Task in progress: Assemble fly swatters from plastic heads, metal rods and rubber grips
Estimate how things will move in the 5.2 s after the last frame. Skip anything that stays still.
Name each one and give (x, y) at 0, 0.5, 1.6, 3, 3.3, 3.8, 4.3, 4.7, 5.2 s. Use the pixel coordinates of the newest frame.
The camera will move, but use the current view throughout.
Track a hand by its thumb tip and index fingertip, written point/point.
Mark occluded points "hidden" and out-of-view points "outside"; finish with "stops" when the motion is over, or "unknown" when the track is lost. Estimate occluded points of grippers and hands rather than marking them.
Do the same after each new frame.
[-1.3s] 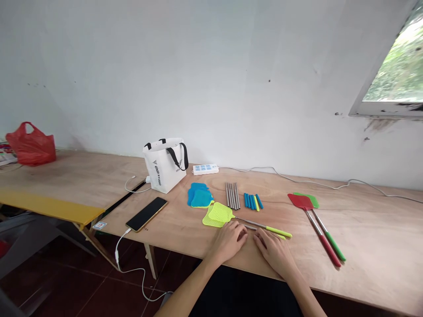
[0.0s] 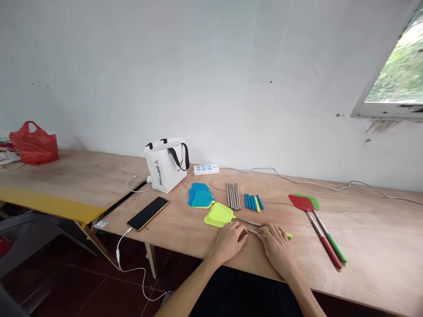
yellow-green telescopic fly swatter: (248, 230) (244, 230) (235, 218) (232, 212) (242, 217) (244, 226) (249, 230) (244, 224) (232, 210)
left hand: (247, 237)/(246, 236) (251, 232)/(249, 242) (223, 205)/(229, 214) (190, 191)/(195, 195) (203, 197)/(211, 204) (226, 209)/(239, 215) (250, 222)/(263, 233) (243, 215)/(254, 228) (182, 187)/(188, 199)
right hand: (261, 234)/(259, 235) (260, 236)/(258, 240) (262, 231)/(256, 232) (281, 230)/(278, 228) (281, 230)/(277, 227) (262, 234)/(256, 231) (257, 236)/(250, 231) (257, 232)/(251, 231) (294, 229)/(289, 229)

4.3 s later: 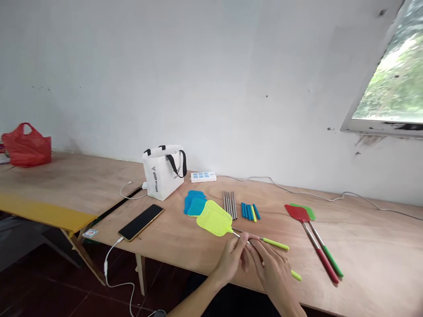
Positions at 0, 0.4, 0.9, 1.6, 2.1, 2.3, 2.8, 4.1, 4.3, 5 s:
yellow-green telescopic fly swatter: (246, 241) (241, 235) (228, 219) (218, 220) (211, 222) (217, 223) (220, 227) (225, 225) stops
left hand: (247, 232)/(260, 245) (240, 225)/(251, 238) (180, 195)/(184, 207) (168, 197)/(177, 213) (166, 203)/(176, 218) (176, 203)/(184, 218) (207, 214)/(216, 230) (215, 215)/(224, 226) (213, 211)/(222, 223) (172, 199)/(181, 214)
right hand: (253, 248)/(246, 242) (253, 243)/(248, 242) (291, 240)/(286, 240) (288, 244)/(286, 245) (270, 244)/(268, 247) (273, 243)/(272, 247) (256, 245)/(253, 249) (260, 244)/(261, 252) (261, 245)/(260, 252) (293, 246)/(291, 249)

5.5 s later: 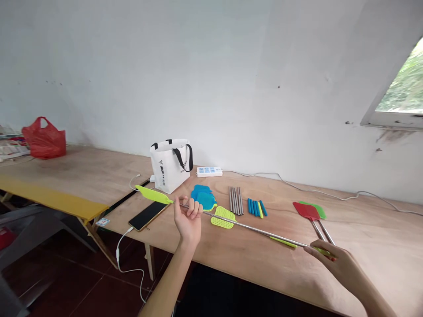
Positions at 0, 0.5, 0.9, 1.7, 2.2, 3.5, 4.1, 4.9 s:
yellow-green telescopic fly swatter: (235, 223) (238, 228) (237, 229) (243, 231) (245, 235) (233, 231) (229, 220) (215, 229)
left hand: (179, 195)/(187, 202) (191, 205)/(205, 213) (212, 215)/(225, 220) (248, 225)/(254, 228) (245, 222)/(258, 230) (210, 201)/(216, 221) (183, 192)/(185, 208) (192, 206)/(202, 225)
right hand: (303, 248)/(310, 255) (301, 251)/(305, 263) (285, 243)/(287, 253) (258, 240)/(254, 243) (258, 242)/(249, 242) (254, 243)/(256, 251) (295, 240)/(292, 240) (268, 241)/(272, 255)

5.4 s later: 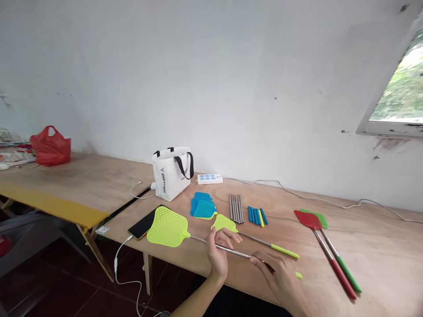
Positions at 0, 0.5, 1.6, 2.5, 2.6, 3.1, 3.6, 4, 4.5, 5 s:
yellow-green telescopic fly swatter: (223, 248) (220, 246) (251, 241) (257, 245) (256, 247) (255, 252) stops
yellow-green telescopic fly swatter: (255, 240) (255, 240) (255, 240) (255, 240) (255, 240) (255, 240) (258, 233) (255, 229) (251, 241) (235, 221)
left hand: (214, 226)/(229, 250) (232, 231)/(254, 257) (248, 236)/(266, 247) (261, 248)/(262, 274) (262, 251)/(263, 275) (267, 258)/(269, 282) (264, 254)/(268, 272) (245, 227)/(253, 227) (244, 229)/(257, 242) (202, 202)/(209, 213)
right hand: (252, 257)/(253, 269) (238, 260)/(231, 262) (256, 248)/(251, 250) (267, 251)/(260, 253) (265, 251)/(259, 252) (269, 246)/(265, 243) (283, 242)/(279, 244) (285, 242)/(282, 240) (259, 251)/(251, 245) (290, 246)/(286, 248)

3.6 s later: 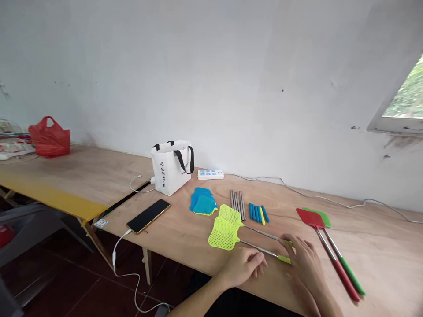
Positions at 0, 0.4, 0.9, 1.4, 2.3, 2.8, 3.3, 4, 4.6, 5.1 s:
yellow-green telescopic fly swatter: (258, 232) (256, 228) (251, 241) (235, 219) (222, 220) (245, 237) (238, 234) (231, 230) (245, 219) (268, 227)
left hand: (265, 253)/(268, 271) (246, 225)/(253, 225) (244, 228)/(258, 241) (201, 199)/(208, 210) (202, 203)/(212, 213) (248, 231)/(262, 245) (240, 220)/(250, 234) (218, 211)/(225, 223) (195, 193)/(200, 202) (196, 196)/(206, 197)
right hand: (283, 241)/(279, 243) (286, 242)/(284, 239) (259, 250)/(251, 243) (292, 246)/(287, 247) (260, 244)/(255, 245) (259, 251)/(252, 247) (258, 255)/(256, 260) (263, 260)/(263, 269) (324, 254)/(325, 248) (372, 260)/(376, 255)

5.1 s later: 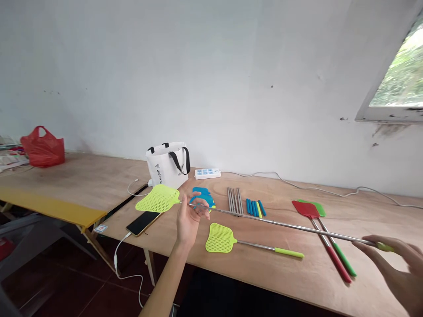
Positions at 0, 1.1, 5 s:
yellow-green telescopic fly swatter: (261, 220) (231, 236) (229, 216)
left hand: (191, 195)/(201, 196) (241, 227)/(257, 234) (220, 206)/(230, 215)
right hand: (359, 244)/(365, 239) (266, 241)/(262, 244) (285, 255)/(274, 237)

